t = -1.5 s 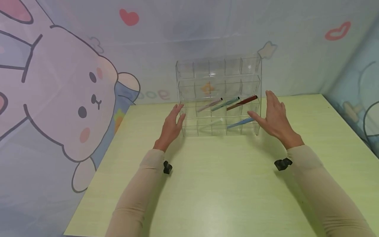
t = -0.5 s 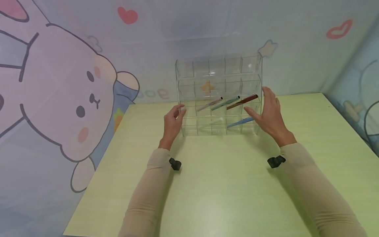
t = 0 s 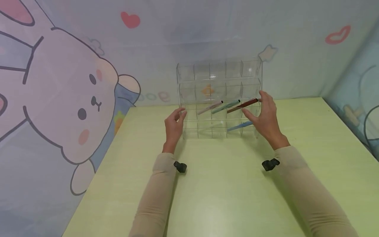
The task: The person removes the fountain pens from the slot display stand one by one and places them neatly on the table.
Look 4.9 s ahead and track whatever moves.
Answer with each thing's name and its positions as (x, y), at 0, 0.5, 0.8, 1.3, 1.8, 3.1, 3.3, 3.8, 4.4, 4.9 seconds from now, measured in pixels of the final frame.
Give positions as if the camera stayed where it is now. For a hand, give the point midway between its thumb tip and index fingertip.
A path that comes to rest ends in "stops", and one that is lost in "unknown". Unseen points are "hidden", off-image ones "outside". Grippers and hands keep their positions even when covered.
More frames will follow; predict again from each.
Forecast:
dark red fountain pen: (243, 105) (243, 105) (243, 105) (243, 105) (242, 106) (247, 103) (249, 102) (256, 98) (262, 95) (261, 96)
right hand: (246, 102) (246, 102) (246, 103) (244, 102) (246, 100) (252, 99) (254, 97) (260, 93) (268, 89) (268, 89)

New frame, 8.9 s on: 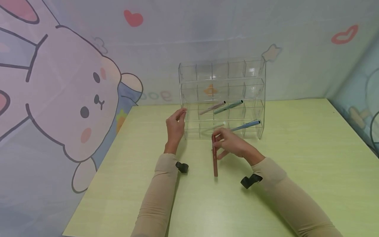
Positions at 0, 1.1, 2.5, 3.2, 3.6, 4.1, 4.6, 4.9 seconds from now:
dark red fountain pen: (215, 156) (212, 171) (209, 175) stops
right hand: (210, 138) (205, 154) (205, 158) (204, 154) (206, 146) (213, 134) (221, 122) (226, 115)

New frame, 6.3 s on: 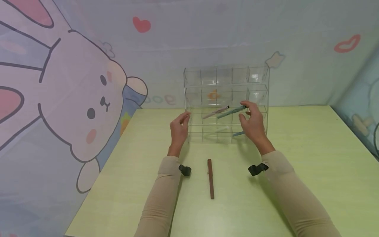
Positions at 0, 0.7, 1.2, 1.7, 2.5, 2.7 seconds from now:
pale teal fountain pen: (232, 112) (232, 112) (231, 111) (234, 109) (244, 106) (247, 105)
right hand: (236, 109) (234, 108) (233, 107) (237, 105) (248, 102) (251, 101)

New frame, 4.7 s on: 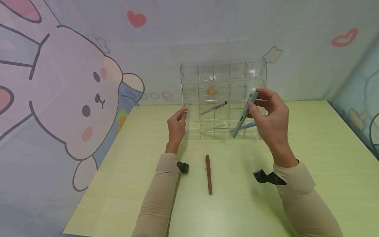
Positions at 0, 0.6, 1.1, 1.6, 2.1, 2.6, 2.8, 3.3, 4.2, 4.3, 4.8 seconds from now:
pale teal fountain pen: (245, 115) (240, 121) (237, 127) (235, 136) (229, 145) (226, 152) (225, 155) (221, 160) (215, 168) stops
right hand: (247, 99) (240, 104) (235, 108) (231, 119) (225, 127) (220, 134) (219, 136) (215, 142) (211, 149) stops

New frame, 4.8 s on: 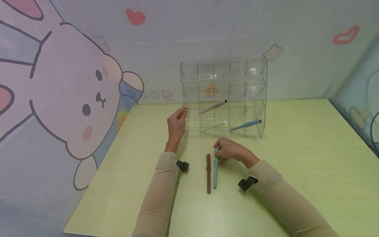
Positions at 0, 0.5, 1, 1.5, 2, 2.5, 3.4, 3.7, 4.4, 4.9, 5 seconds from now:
right hand: (211, 150) (211, 154) (210, 156) (209, 157) (210, 156) (209, 156) (211, 149) (212, 144) (226, 112) (224, 105) (222, 105)

